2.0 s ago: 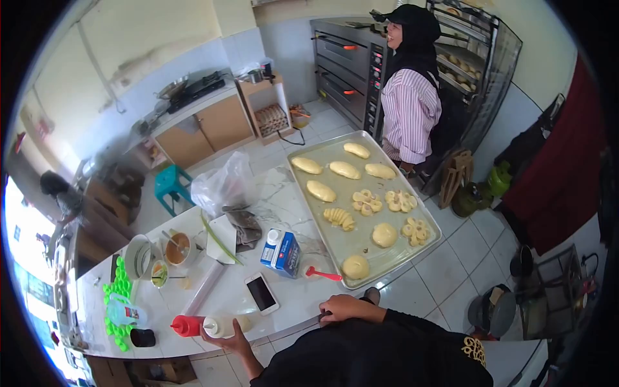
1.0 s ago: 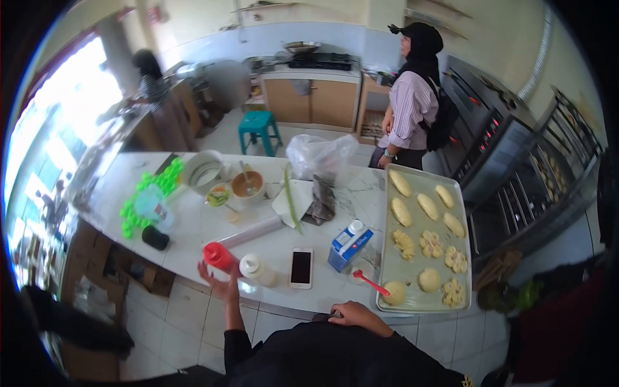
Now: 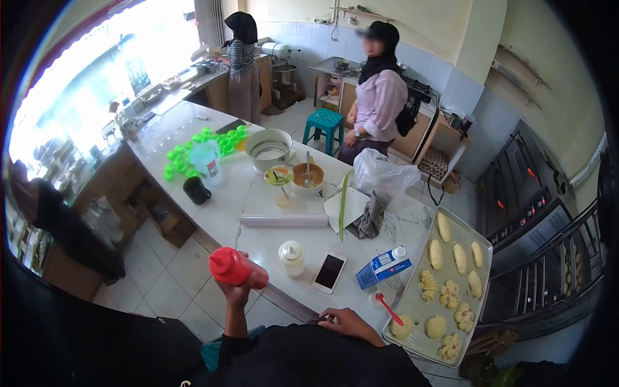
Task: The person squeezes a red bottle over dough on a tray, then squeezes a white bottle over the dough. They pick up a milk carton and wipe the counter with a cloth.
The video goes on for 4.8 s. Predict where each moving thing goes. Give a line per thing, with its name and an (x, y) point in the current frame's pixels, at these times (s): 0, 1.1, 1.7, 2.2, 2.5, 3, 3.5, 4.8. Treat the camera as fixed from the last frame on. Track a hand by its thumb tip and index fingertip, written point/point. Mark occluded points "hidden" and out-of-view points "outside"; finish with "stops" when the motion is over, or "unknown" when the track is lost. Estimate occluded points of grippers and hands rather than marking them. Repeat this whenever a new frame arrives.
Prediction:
red squeeze bottle: (237, 269) (310, 313) (307, 318) (312, 321) (316, 322) (316, 323) (328, 323) (395, 345)
left hand: (255, 271)/(233, 251) (323, 317)/(329, 290) (317, 329)/(335, 287) (323, 337)/(341, 293) (325, 337)/(344, 295) (324, 337)/(345, 296) (333, 338)/(357, 297) (401, 364)/(414, 323)
right hand: (320, 322)/(322, 316) (307, 331)/(310, 303) (306, 338)/(303, 307) (311, 341)/(310, 306) (311, 341)/(313, 307) (311, 341)/(313, 309) (319, 342)/(324, 310) (378, 355)/(399, 327)

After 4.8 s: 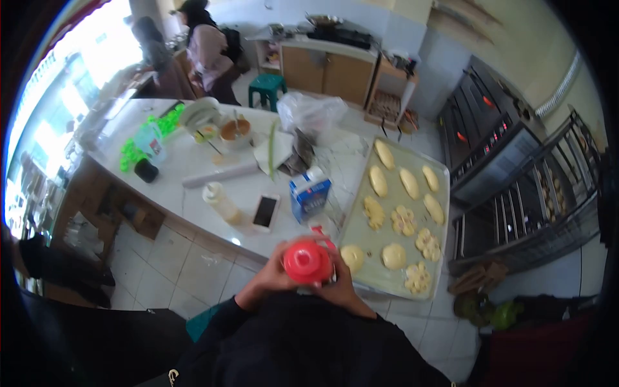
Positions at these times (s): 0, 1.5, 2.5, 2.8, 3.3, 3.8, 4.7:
red squeeze bottle: (308, 263) (421, 327) (389, 342) (403, 334) (419, 309) (429, 302) (454, 207)
red pastry brush: (324, 238) (324, 238) (324, 262) (329, 258) (279, 214) stops
small clear plastic cup: hidden (304, 238) (290, 230) stops
left hand: (319, 286)/(322, 235) (305, 247)/(319, 231) (320, 266)/(329, 255) (319, 256)/(324, 254) (281, 211)/(279, 208) (284, 215)/(274, 207) (298, 240)/(274, 226)
right hand: (306, 282)/(322, 248) (441, 315)/(405, 303) (413, 334)/(379, 316) (426, 323)/(391, 308) (439, 297)/(405, 289) (447, 287)/(414, 283) (449, 200)/(466, 197)

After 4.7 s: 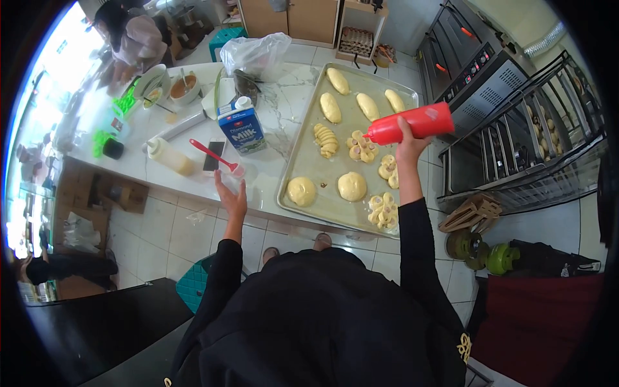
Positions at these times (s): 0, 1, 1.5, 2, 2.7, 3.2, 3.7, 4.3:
red squeeze bottle: (411, 124) (369, 102) (374, 100) (380, 99) (391, 101) (394, 103) (400, 106) (392, 111)
right hand: (403, 115)/(427, 113) (354, 105)/(374, 87) (359, 103)/(378, 86) (365, 102)/(385, 86) (374, 102)/(395, 87) (377, 105)/(397, 90) (383, 107)/(403, 93) (378, 112)/(399, 96)

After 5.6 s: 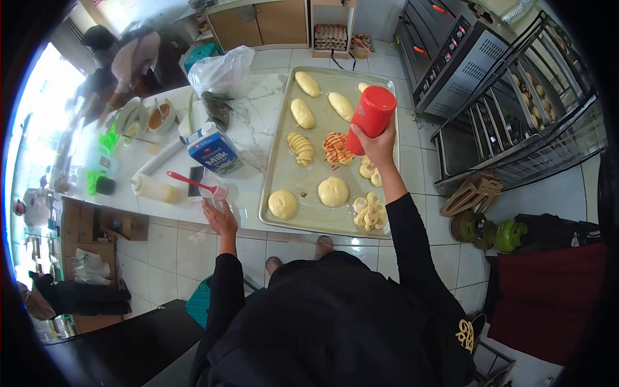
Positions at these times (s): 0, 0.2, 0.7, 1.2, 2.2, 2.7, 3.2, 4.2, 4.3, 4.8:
red squeeze bottle: (370, 119) (376, 122) (390, 128) (384, 128) (395, 125) (405, 127) (406, 134) (416, 144) (423, 141) (423, 151)
right hand: (352, 125)/(372, 104) (360, 126)/(385, 107) (372, 128)/(398, 115) (368, 128)/(391, 113) (377, 126)/(399, 112) (386, 127)/(409, 114) (390, 132)/(415, 119) (399, 143)/(424, 129) (406, 140)/(431, 127) (407, 149)/(432, 135)

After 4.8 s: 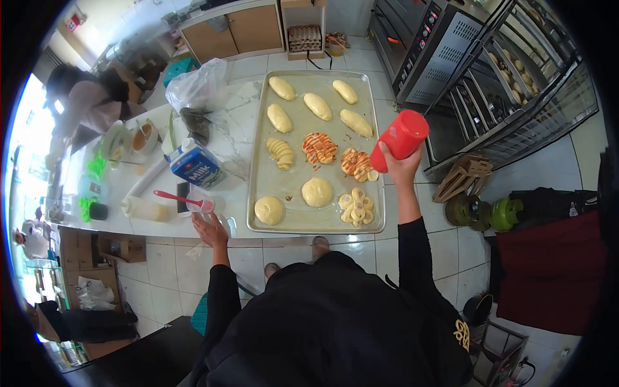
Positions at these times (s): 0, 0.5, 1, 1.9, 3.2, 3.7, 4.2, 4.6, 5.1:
red squeeze bottle: (399, 140) (397, 149) (408, 161) (378, 172) (397, 179) (393, 186) (391, 192) (395, 197) (402, 204)
right hand: (382, 140)/(407, 123) (382, 148)/(407, 131) (389, 158)/(419, 146) (361, 170)/(389, 156) (376, 175)/(407, 163) (373, 182)/(408, 169) (370, 188)/(403, 175) (372, 192)/(405, 181) (379, 197)/(412, 187)

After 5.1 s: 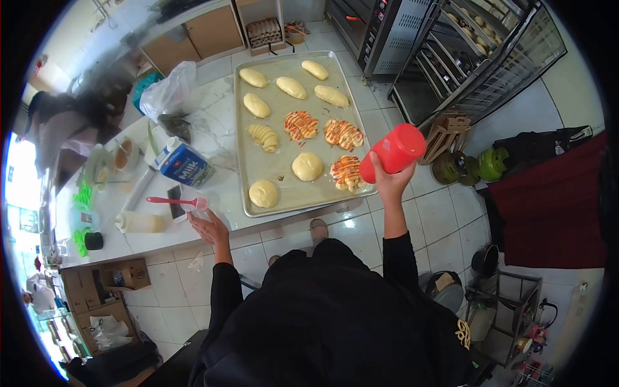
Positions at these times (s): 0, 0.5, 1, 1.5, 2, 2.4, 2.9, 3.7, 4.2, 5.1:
red squeeze bottle: (393, 153) (378, 159) (397, 158) (246, 189) (116, 287) (111, 238) (119, 237) (127, 229) stops
white squeeze bottle: (140, 223) (140, 223) (140, 223) (140, 223) (140, 223) (148, 218) (142, 218) (273, 96) (321, 48) (301, 59)
right hand: (370, 151)/(399, 137) (361, 158)/(391, 142) (379, 155)/(407, 144) (259, 159)/(237, 172) (146, 269)/(151, 272) (155, 203)/(151, 220) (145, 204)/(140, 209) (278, 85)/(289, 58) (290, 61)/(309, 40) (288, 74)/(305, 47)

